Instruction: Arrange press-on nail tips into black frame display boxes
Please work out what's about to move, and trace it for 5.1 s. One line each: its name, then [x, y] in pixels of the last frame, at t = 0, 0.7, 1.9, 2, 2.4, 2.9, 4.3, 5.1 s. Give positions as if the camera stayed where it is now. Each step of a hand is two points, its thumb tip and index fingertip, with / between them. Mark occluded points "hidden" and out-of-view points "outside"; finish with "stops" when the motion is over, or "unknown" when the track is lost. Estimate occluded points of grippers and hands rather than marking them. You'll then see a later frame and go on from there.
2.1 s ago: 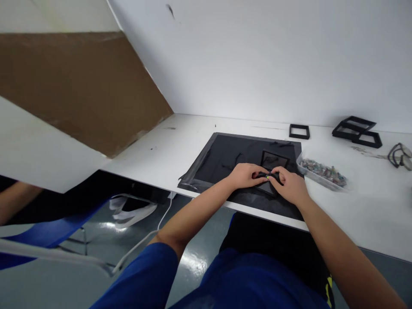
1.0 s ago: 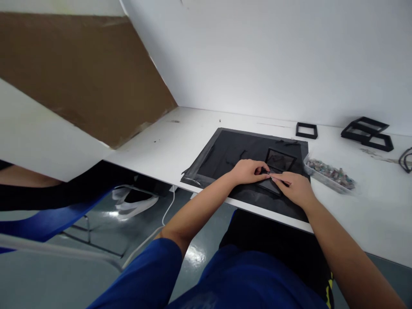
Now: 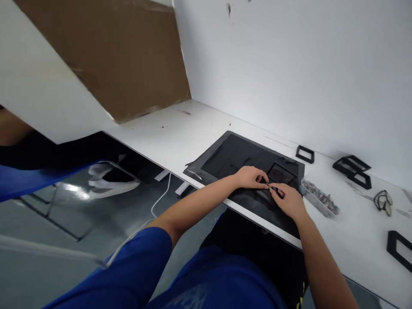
left hand: [268, 188]/[267, 182] [269, 184]/[268, 179] [267, 176]/[262, 175] [267, 175]/[262, 175] [267, 174]/[262, 173] [265, 173]/[261, 172] [265, 177]/[263, 177] [269, 178]/[265, 178]
right hand: [270, 190]/[272, 187] [270, 186]/[274, 183] [313, 189]/[316, 190] [316, 188]/[317, 190] [327, 183]/[323, 184] [349, 182]/[339, 180] [317, 196]/[314, 194] [327, 186]/[326, 191]

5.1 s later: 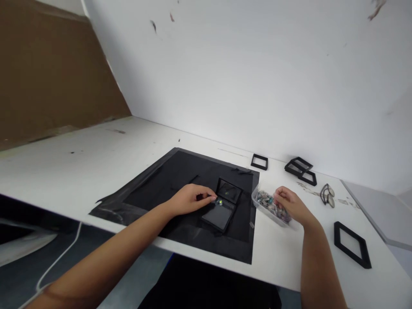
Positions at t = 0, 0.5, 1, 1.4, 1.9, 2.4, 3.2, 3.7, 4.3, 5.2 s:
light blue patterned nail tip: hidden hidden hidden hidden hidden hidden hidden [285, 191] [302, 196] [294, 200]
left hand: [215, 199]/[215, 199] [214, 194]/[214, 195] [215, 190]/[214, 192] [209, 190]/[209, 185] [208, 195]/[211, 193] [209, 201]/[211, 200] [209, 202]/[211, 202] [209, 199]/[210, 200] [210, 201]/[211, 202] [211, 203]/[212, 204]
right hand: [274, 195]/[276, 200] [311, 207]/[302, 214] unknown

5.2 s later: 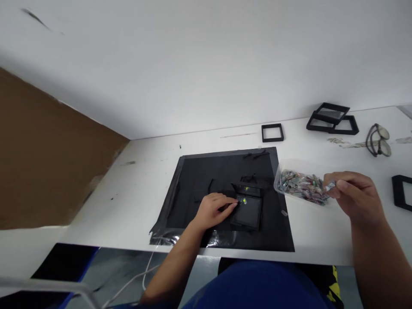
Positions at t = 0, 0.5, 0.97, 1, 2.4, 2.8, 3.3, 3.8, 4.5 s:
light blue patterned nail tip: [330, 185] [326, 183] [322, 183] [321, 183] [249, 197] [251, 203] [252, 200] hidden hidden
right hand: [337, 182]/[333, 188] [331, 180]/[331, 189] [326, 179]/[326, 186] [325, 180]/[325, 186] [250, 197]/[253, 199] [252, 203]/[254, 204] [254, 202]/[255, 201] [258, 200]/[258, 196] [259, 199]/[260, 196]

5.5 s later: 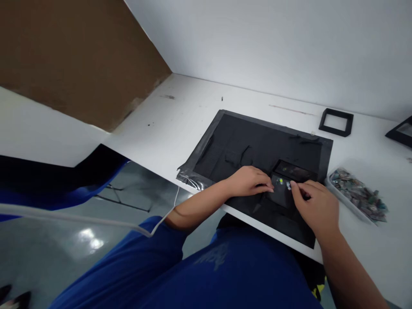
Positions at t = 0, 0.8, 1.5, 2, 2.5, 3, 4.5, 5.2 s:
dark patterned nail tip: hidden hidden hidden hidden hidden [396, 194] hidden [312, 213]
left hand: [273, 193]/[272, 191] [273, 194]/[274, 191] [273, 193]/[274, 191] [270, 185]/[268, 183] [272, 181]/[270, 180] [271, 182]/[269, 180] [272, 182]/[270, 179] [272, 185]/[270, 182]
right hand: [292, 184]/[294, 193] [286, 192]/[285, 187] [284, 186]/[285, 181] [369, 195]/[376, 186] [380, 207]/[378, 201] [395, 204]/[397, 195] [306, 199]/[296, 191] [311, 204]/[304, 199]

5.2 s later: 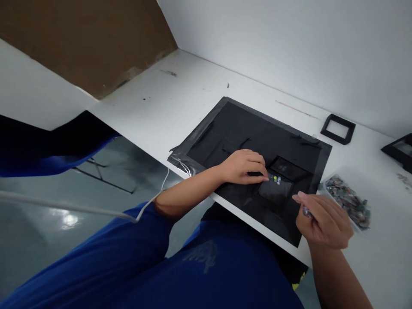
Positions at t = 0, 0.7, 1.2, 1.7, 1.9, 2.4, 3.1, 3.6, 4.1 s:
dark patterned nail tip: [306, 211] [298, 204] [288, 186] [282, 180] [282, 181] [282, 185] [283, 181] stops
right hand: [305, 203]/[301, 196] [300, 204]/[290, 194] [292, 189]/[287, 188] [288, 184]/[283, 181] [289, 185]/[283, 182] [288, 189]/[284, 183] [289, 184]/[282, 178] [290, 185]/[278, 182] [288, 184]/[281, 179]

